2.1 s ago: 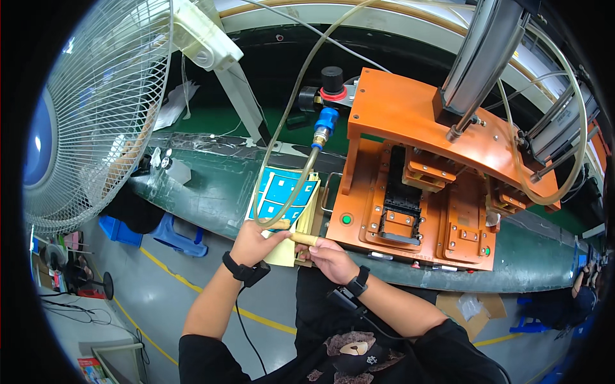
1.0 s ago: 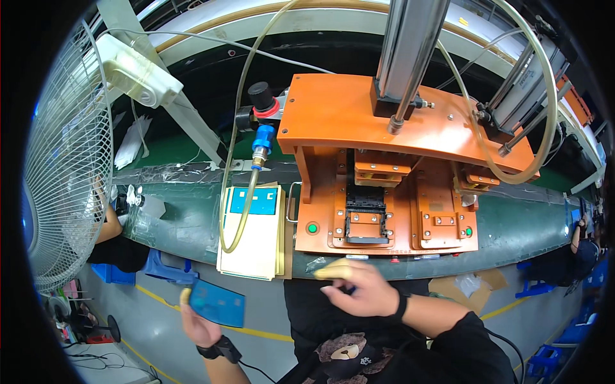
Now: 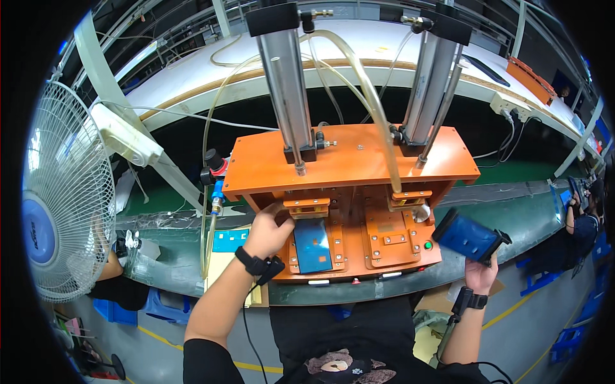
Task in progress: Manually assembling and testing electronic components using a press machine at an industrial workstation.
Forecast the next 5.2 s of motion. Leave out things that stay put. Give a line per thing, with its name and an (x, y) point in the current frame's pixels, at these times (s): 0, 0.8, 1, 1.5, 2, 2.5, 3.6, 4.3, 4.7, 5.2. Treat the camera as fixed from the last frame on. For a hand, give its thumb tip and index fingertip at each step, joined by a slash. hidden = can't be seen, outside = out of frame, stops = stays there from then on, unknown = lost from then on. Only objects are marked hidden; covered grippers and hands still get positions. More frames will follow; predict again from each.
blue adhesive film: (312, 246) (311, 221) (310, 223) (311, 225) (316, 224) (318, 229) stops
left hand: (294, 218)/(293, 207) (299, 199)/(296, 182) (298, 205)/(296, 187) (305, 205)/(302, 188) (301, 231)/(297, 213) (280, 257)/(278, 234) (266, 264)/(268, 250) (263, 265)/(266, 250) stops
right hand: (496, 247)/(489, 241) (446, 197)/(444, 196) (446, 199)/(444, 199) (446, 199)/(443, 201) (447, 200)/(444, 201) (452, 217)/(448, 214) (446, 253)/(439, 239) stops

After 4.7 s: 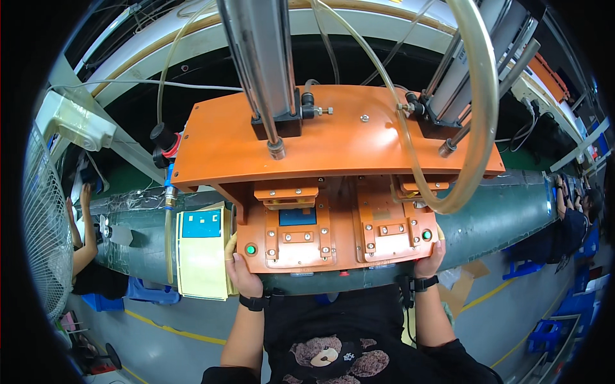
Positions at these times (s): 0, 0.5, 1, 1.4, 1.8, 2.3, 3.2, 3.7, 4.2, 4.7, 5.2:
left hand: (235, 253)/(237, 236) (233, 254)/(236, 236) (232, 254)/(234, 236) (235, 254)/(237, 236) (237, 255)/(239, 236) (236, 254)/(238, 236) (229, 255)/(233, 236) (222, 256)/(228, 238) (221, 256)/(230, 236) (223, 256)/(229, 237) (228, 256)/(235, 236)

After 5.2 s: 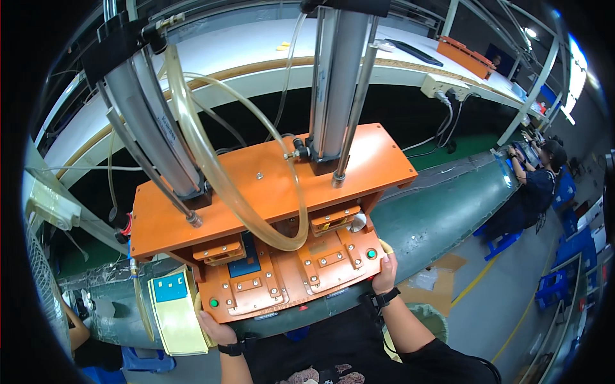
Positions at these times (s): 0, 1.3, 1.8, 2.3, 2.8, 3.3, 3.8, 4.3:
right hand: (385, 256)/(378, 240) (385, 257)/(377, 242) (384, 257)/(377, 241) (384, 257)/(377, 241) (383, 257)/(377, 241) (382, 256)/(376, 241) (379, 257)/(375, 244) (395, 171)/(404, 165)

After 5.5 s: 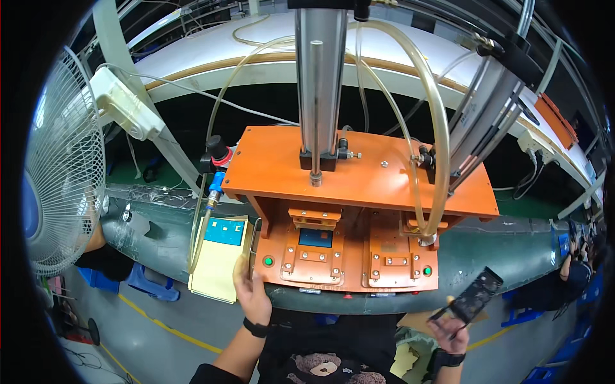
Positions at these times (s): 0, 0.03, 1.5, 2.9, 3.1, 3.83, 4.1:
blue adhesive film: (224, 231) (224, 231) (224, 231) (224, 231) (224, 231) (225, 245) (229, 249)
black plastic phone frame: (471, 299) (465, 302) (315, 248) (314, 243) stops
yellow backing sheet: (217, 259) (217, 259) (217, 259) (215, 259) (217, 260) (214, 268) (218, 275)
left hand: (257, 274)/(243, 258) (259, 278)/(242, 261) (302, 277)/(321, 244) (244, 296)/(228, 276) (241, 297)/(229, 280) (217, 295)/(214, 292) (224, 298)/(220, 295)
right hand: (459, 333)/(454, 308) (449, 345)/(445, 312) (342, 340)/(329, 317) (316, 331)/(298, 316) (306, 334)/(288, 319) (287, 329)/(272, 315) (255, 306)/(252, 300)

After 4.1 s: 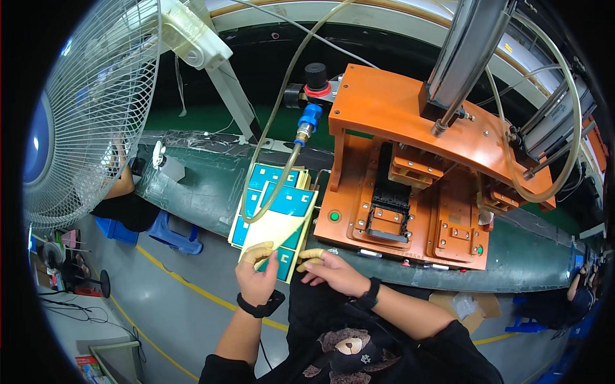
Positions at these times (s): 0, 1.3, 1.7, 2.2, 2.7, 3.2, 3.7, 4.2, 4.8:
blue adhesive film: (287, 201) (287, 229) (290, 245) (346, 277) (398, 294) (378, 283) (347, 263) (366, 220) (352, 196)
black plastic phone frame: (390, 199) (390, 199) (390, 199) (390, 199) (390, 199) (390, 199) (405, 202) (514, 245) hidden
yellow backing sheet: (275, 228) (284, 258) (310, 276) (374, 284) (436, 361) (437, 354) (437, 341) stops
left hand: (273, 255)/(269, 251) (298, 297)/(294, 293) (320, 291)/(309, 267) (320, 290)/(319, 283) (372, 291)/(376, 284) (358, 286)/(363, 277) (326, 257)/(330, 245) (365, 192)/(365, 183) (349, 167)/(353, 150)
right hand: (307, 267)/(300, 260) (310, 257)/(301, 260) (320, 274)/(314, 264) (405, 295)/(402, 288) (436, 367)/(429, 366) (437, 285)/(445, 269) (422, 235)/(429, 221) (516, 277)/(515, 268) (495, 212)/(489, 212)

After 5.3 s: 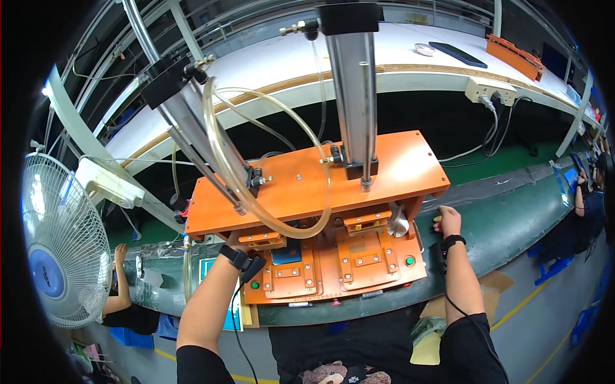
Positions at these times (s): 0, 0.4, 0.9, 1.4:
left hand: (272, 231)/(270, 215) (281, 229)/(278, 213) (282, 238)/(280, 221) (282, 254)/(278, 238)

